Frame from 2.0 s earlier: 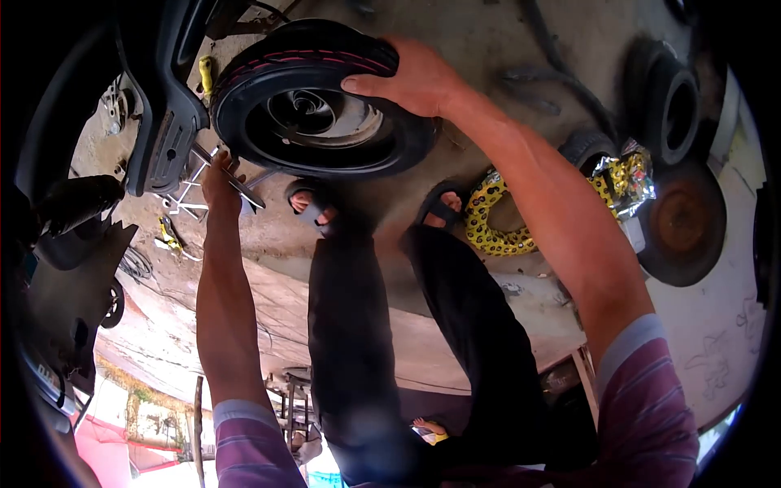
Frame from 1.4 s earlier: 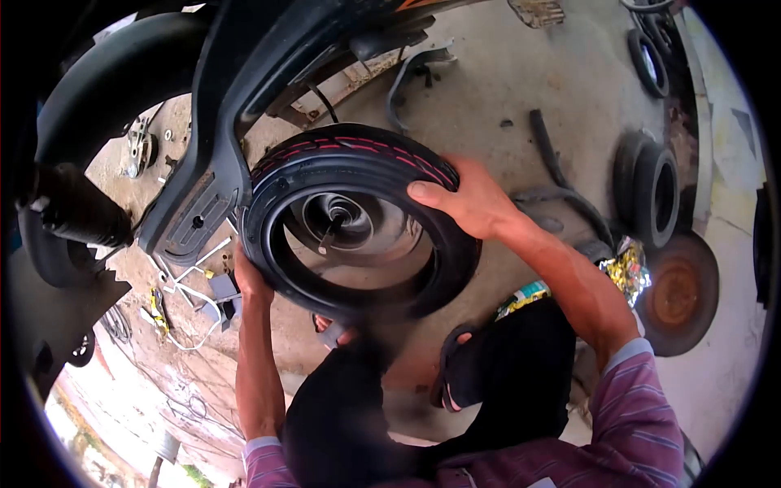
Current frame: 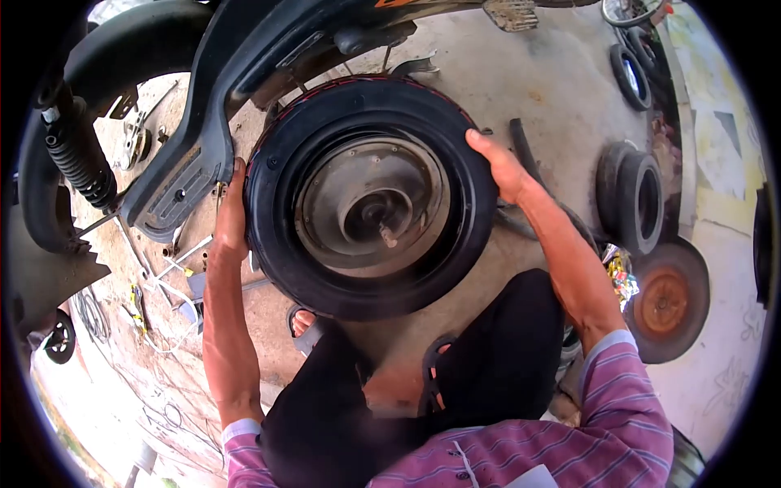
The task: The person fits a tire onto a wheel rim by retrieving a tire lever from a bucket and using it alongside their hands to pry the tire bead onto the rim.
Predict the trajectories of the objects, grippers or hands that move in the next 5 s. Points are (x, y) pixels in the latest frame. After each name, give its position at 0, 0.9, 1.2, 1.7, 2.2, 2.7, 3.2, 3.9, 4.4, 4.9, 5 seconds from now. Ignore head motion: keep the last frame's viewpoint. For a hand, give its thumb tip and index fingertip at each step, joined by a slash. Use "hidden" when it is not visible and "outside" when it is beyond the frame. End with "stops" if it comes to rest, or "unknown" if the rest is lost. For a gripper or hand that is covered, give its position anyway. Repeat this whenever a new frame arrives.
wheel with black red-marked tire: (371, 199) (369, 191) (370, 190) (374, 182) (367, 196) (361, 201) (364, 200) (362, 217) (359, 210) (353, 219) (359, 219)
metal tire lever: hidden (245, 157) (237, 173) (246, 161) (221, 190) hidden hidden (241, 334) (345, 291) (367, 235) (366, 228)
left hand: (238, 160)/(268, 165) (231, 188)/(252, 186) (231, 194)/(247, 195) (240, 187)/(255, 193) (219, 208)/(227, 198) (217, 213)/(228, 211) (220, 211)/(226, 222) (257, 351)/(254, 346) (352, 306)/(347, 303) (352, 246)/(347, 246) (353, 238)/(348, 238)
right hand: (469, 129)/(445, 142) (463, 148)/(454, 147) (459, 150)/(454, 150) (462, 141)/(452, 141) (451, 153)/(450, 151) (446, 151)/(441, 150) (442, 153)/(443, 151) (434, 154)/(428, 150) (434, 154)/(436, 146) (436, 152)/(425, 146) (434, 154)/(428, 147)

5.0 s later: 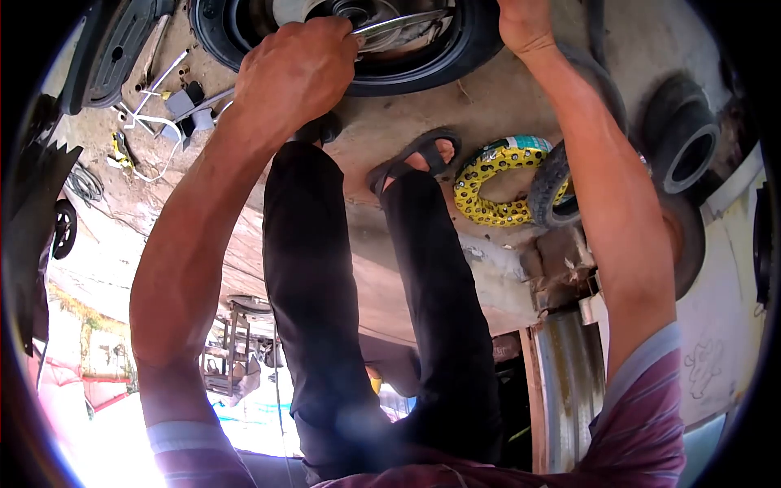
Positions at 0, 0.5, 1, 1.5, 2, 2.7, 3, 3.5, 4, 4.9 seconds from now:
wheel with black red-marked tire: (356, 20) (368, 18) (365, 16) outside outside outside outside outside outside (336, 5)
metal tire lever: (364, 32) (371, 11) outside (385, 32) (389, 41) (372, 42) (381, 10) (380, 10) (376, 6) (394, 30)
left hand: (343, 43)/(339, 42) (362, 13)/(341, 12) outside/(327, 1) (379, 33)/(357, 42) (403, 54)/(377, 61) (356, 52)/(346, 51) (373, 7)/(348, 9) (369, 7)/(348, 11) (367, 4)/(341, 3) (388, 48)/(368, 54)

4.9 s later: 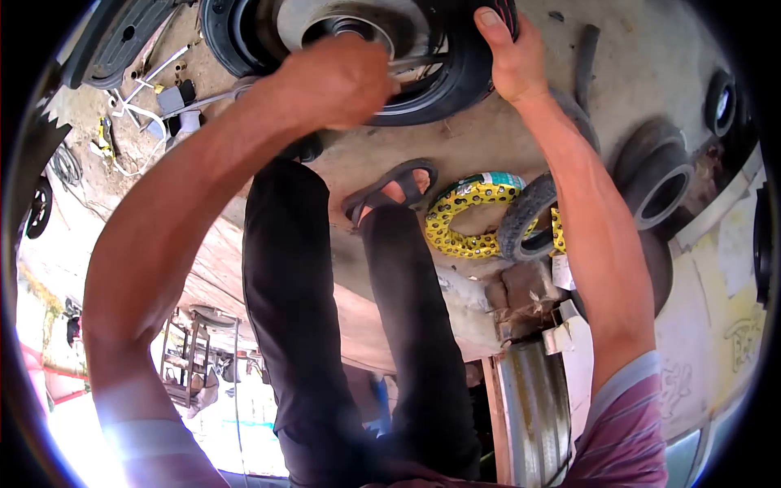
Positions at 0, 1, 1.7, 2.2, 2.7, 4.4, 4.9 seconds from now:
wheel with black red-marked tire: (348, 29) (407, 2) (405, 22) (423, 15) (476, 22) (428, 7) (419, 15)
metal tire lever: (398, 63) (431, 138) (371, 111) (432, 134) (490, 146) (449, 143) (436, 145)
left hand: (389, 81)/(368, 83) (464, 100)/(459, 121) (350, 117)/(371, 148) (429, 143)/(446, 170) (499, 153)/(505, 181) (473, 145)/(477, 165) unknown
right hand: (479, 7)/(471, 4) (494, 36)/(488, 20) outside outside (519, 18)/(511, 0) outside unknown

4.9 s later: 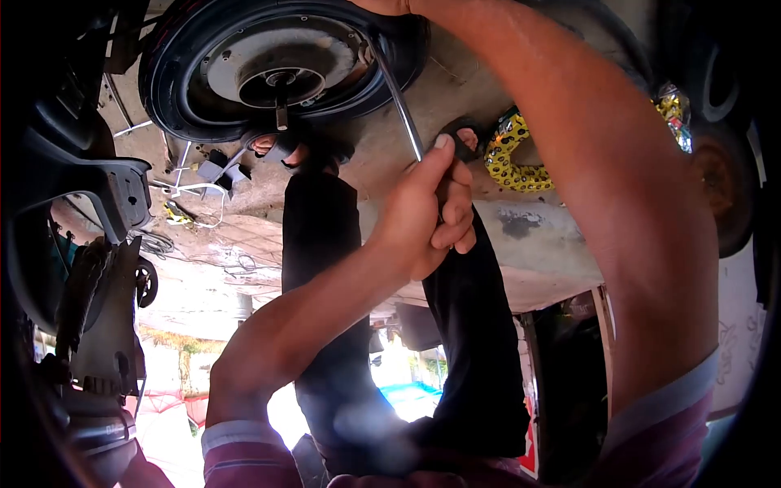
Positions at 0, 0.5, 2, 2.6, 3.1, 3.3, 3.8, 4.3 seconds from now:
wheel with black red-marked tire: (280, 51) (283, 62) (269, 44) (265, 49) (267, 55) (266, 57) (271, 54) (279, 52)
metal tire lever: (434, 106) (423, 113) (390, 130) (360, 130) (397, 132) (370, 125) (372, 138) (428, 122)

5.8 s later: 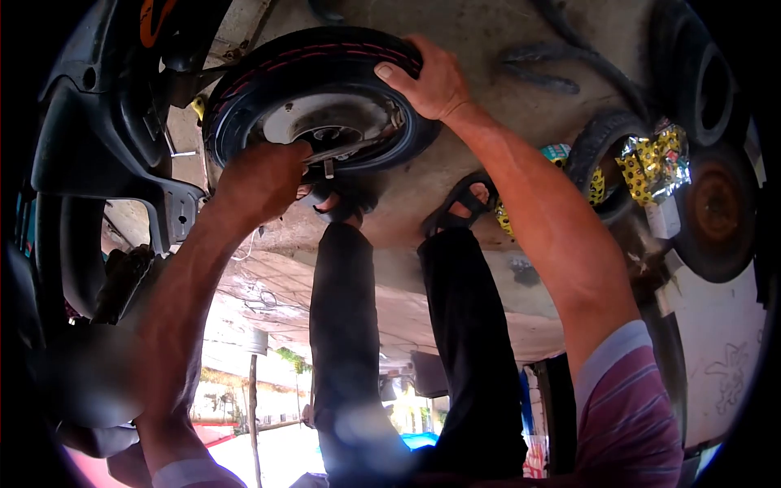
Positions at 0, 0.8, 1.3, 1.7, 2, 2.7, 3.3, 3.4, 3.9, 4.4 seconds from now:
metal tire lever: (317, 157) (302, 147) (313, 144) (351, 198) (390, 216) (407, 201) (364, 185) (375, 184) (328, 235) (300, 186)
left hand: (298, 170)/(299, 165) (295, 159)/(283, 151) (302, 155)/(292, 150) (354, 219)/(338, 215) (410, 229)/(407, 251) (420, 208)/(427, 226) (384, 198)/(390, 204) (413, 196)/(412, 200) (333, 257)/(332, 241) (274, 207)/(277, 198)
right hand: (372, 74)/(395, 48) (375, 72)/(398, 46) (374, 71)/(395, 41) (385, 68)/(404, 47) (387, 69)/(405, 50) (364, 70)/(383, 47) (342, 89)/(365, 59) (334, 90)/(365, 58) (337, 84)/(366, 59) (341, 85)/(366, 59)

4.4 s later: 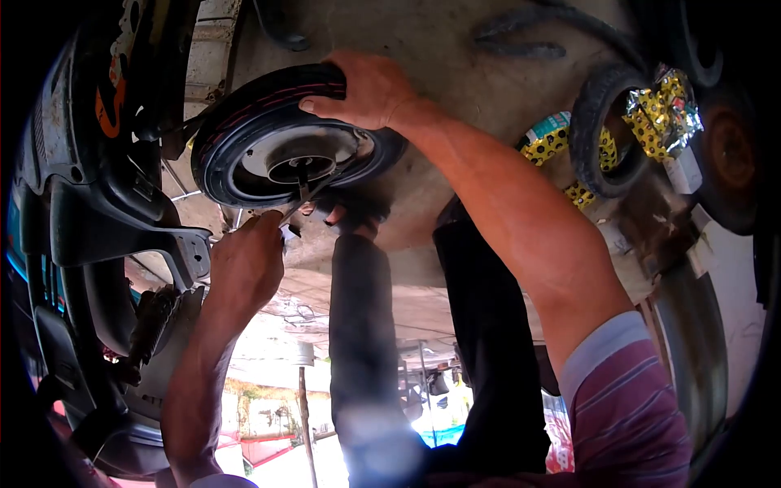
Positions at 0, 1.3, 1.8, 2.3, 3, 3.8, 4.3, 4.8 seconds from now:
wheel with black red-marked tire: (297, 142) (293, 136) (290, 134) (296, 137) (294, 137) (297, 145) (288, 149) (277, 157)
metal tire lever: (290, 212) (299, 180) (317, 169) (317, 216) (352, 211) (384, 215) (380, 192) (411, 190)
left hand: (270, 236)/(272, 227) (277, 193)/(278, 191) (295, 190)/(290, 184) (314, 232)/(315, 227) (355, 233)/(349, 231) (401, 232)/(400, 236) (400, 204)/(401, 209) (436, 187)/(450, 203)
right hand: (306, 109)/(328, 75) (305, 103)/(327, 73) (305, 110)/(326, 76) (303, 107)/(326, 73) (309, 110)/(327, 72) (276, 123)/(303, 89) (272, 127)/(300, 87) (264, 133)/(288, 89)

